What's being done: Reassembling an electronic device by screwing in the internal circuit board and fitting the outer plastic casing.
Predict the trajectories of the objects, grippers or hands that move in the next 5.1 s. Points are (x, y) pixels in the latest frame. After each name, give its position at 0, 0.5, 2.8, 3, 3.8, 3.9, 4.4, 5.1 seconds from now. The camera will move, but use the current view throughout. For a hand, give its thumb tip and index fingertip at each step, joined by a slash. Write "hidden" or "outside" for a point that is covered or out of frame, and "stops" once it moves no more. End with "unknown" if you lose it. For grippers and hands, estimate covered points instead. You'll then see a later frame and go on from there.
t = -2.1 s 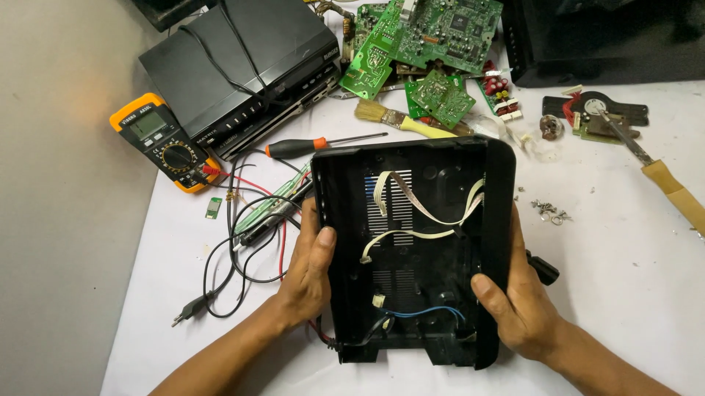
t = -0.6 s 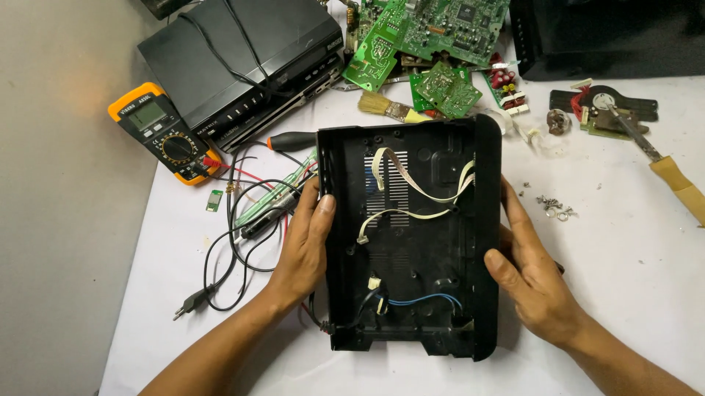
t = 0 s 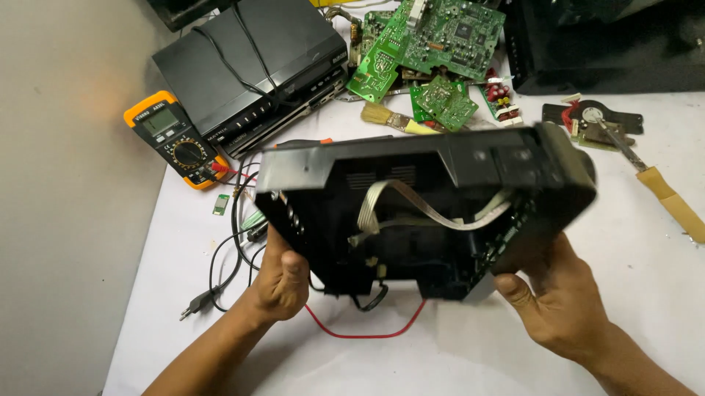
black plastic device casing: (419, 209) (463, 241) (387, 213) stops
left hand: (292, 259)/(288, 194) (361, 252)/(400, 271) unknown
right hand: (501, 276)/(518, 234) (526, 246)/(523, 197) (544, 204)/(543, 200) (538, 207)/(540, 205) (510, 233)/(510, 228) (532, 224)/(533, 215) (591, 219)/(591, 217) (571, 220)/(570, 210)

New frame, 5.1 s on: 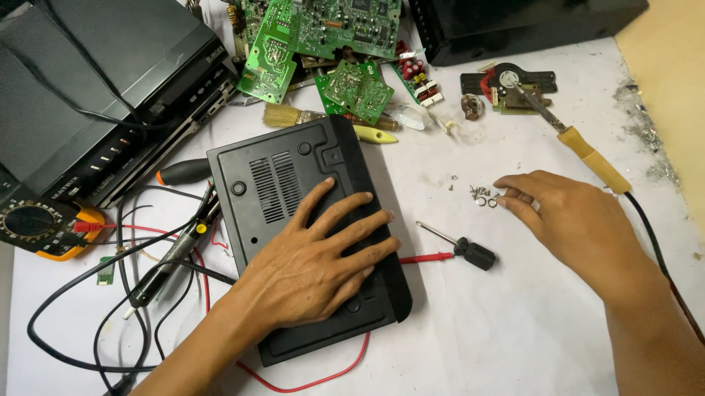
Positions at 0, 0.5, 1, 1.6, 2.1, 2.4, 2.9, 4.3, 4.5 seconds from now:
small silver screw: hidden hidden hidden (485, 192) (477, 199) (466, 205) (457, 230) (369, 281) (371, 282)
left hand: (368, 273)/(395, 242) (367, 273)/(396, 242) (368, 272)/(396, 242) (368, 271)/(397, 243) (361, 256)/(389, 227) stops
right hand: (506, 200)/(504, 188) (500, 197)/(498, 189) (486, 198)/(482, 191) (485, 198)/(482, 194) (486, 195)/(482, 192) (474, 206)/(472, 204) (464, 232)/(465, 224) (378, 280)/(374, 283) (374, 284)/(377, 280)

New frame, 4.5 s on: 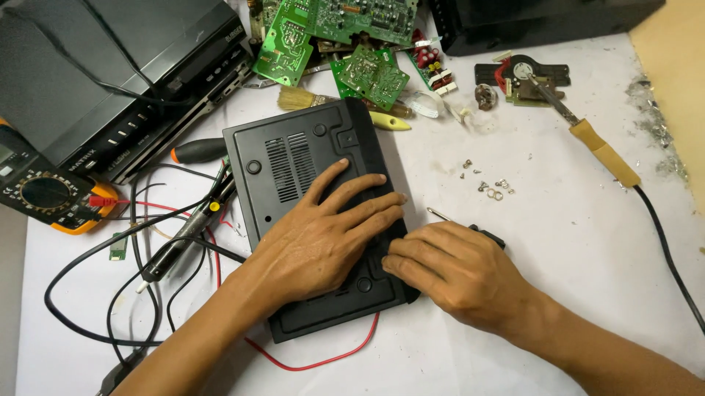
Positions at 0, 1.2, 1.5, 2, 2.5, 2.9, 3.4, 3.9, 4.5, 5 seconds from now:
small silver screw: (384, 262) (499, 174) hidden hidden hidden hidden hidden hidden hidden hidden
small silver screw: hidden hidden (505, 189) (439, 225) (378, 258) hidden hidden hidden (381, 260) (382, 260)
right hand: (388, 264)/(391, 260) (506, 176)/(506, 178) (513, 189)/(517, 197) (450, 232)/(442, 222) (389, 262)/(381, 258) (382, 264)/(383, 258) (380, 261)/(384, 254) (389, 266)/(380, 257) (393, 265)/(381, 262) (392, 266)/(381, 253)

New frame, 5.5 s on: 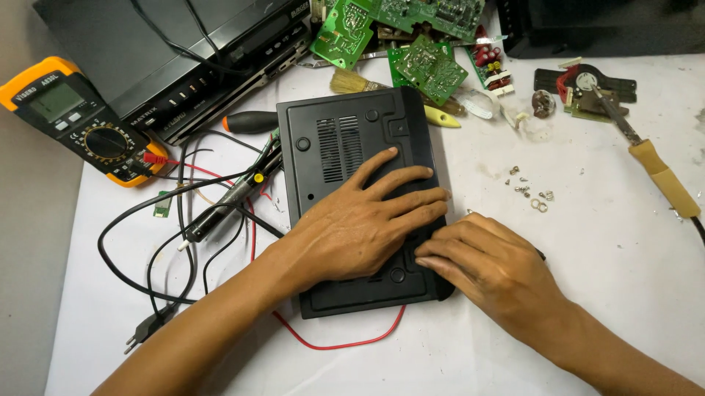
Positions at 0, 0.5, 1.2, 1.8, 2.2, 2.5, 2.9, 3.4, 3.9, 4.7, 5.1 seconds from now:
small silver screw: (549, 196) (549, 196) (549, 196) (549, 196) (549, 196) (547, 195) (545, 194) (554, 199) (551, 204) (536, 202) (427, 141)
right hand: (421, 258)/(420, 251) (413, 261)/(433, 252) (422, 259)/(430, 250) (414, 260)/(432, 250) (413, 255)/(432, 251) (512, 204)/(520, 193) (552, 196)/(570, 196) (560, 195)/(556, 204) (557, 200)/(547, 211) (562, 190)/(571, 194) (431, 143)/(428, 134)

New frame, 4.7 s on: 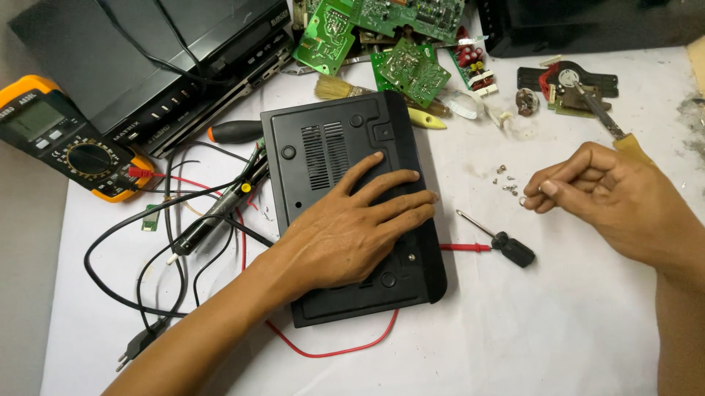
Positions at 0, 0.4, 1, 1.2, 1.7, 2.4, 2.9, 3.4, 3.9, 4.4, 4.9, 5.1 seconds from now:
black plastic device casing: (354, 209) (355, 209) (354, 211) (355, 207) (351, 202) (353, 201) (353, 203) (353, 202) (346, 197) stops
stubby black-handled screwdriver: (502, 242) (502, 242) (502, 242) (502, 242) (502, 242) (502, 242) (502, 242) (495, 238) (509, 166) (426, 104) stops
small silver screw: (523, 201) (410, 147) (373, 127) hidden hidden hidden hidden (374, 120) stops
left hand: (402, 235)/(431, 210) (397, 236)/(431, 211) (398, 239)/(428, 215) (398, 236)/(428, 212) (397, 232)/(424, 208) (396, 235)/(426, 211) (397, 233)/(426, 210) (398, 234)/(427, 209) (361, 171)/(380, 127) (369, 156)/(370, 117) stops
right hand: (548, 189)/(557, 192) (415, 149)/(411, 139) (379, 131)/(378, 118) (384, 125)/(375, 122) (391, 122)/(373, 114) (378, 122)/(378, 121) (369, 120)/(384, 121) (475, 222)/(486, 207) (502, 185)/(504, 141) (417, 103)/(415, 74) (412, 105)/(411, 76) (413, 108)/(410, 79)

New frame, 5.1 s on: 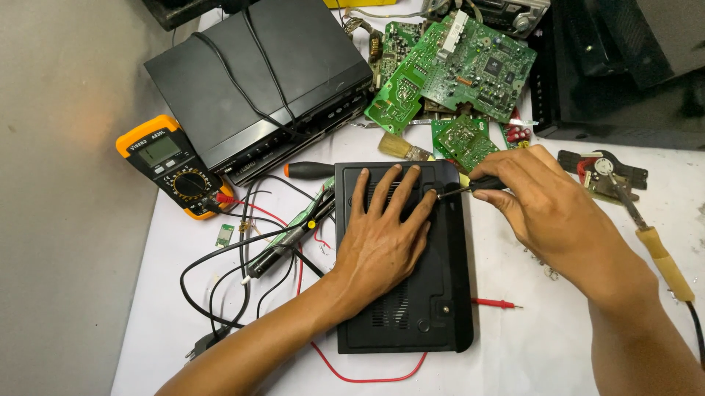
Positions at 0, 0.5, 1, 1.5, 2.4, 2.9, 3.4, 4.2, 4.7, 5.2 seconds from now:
stubby black-handled screwdriver: (477, 185) (468, 192) (457, 185) (461, 192) (454, 195) (454, 192) (454, 191) (452, 198) (455, 192) (478, 304)
right hand: (476, 197)/(478, 174) (443, 197)/(478, 189) (433, 190)/(461, 169) (447, 208)/(457, 181) (440, 207)/(460, 188) (436, 201)/(457, 181) (438, 201)/(456, 179) (439, 210)/(452, 185) (435, 203)/(460, 188) (464, 312)/(472, 293)

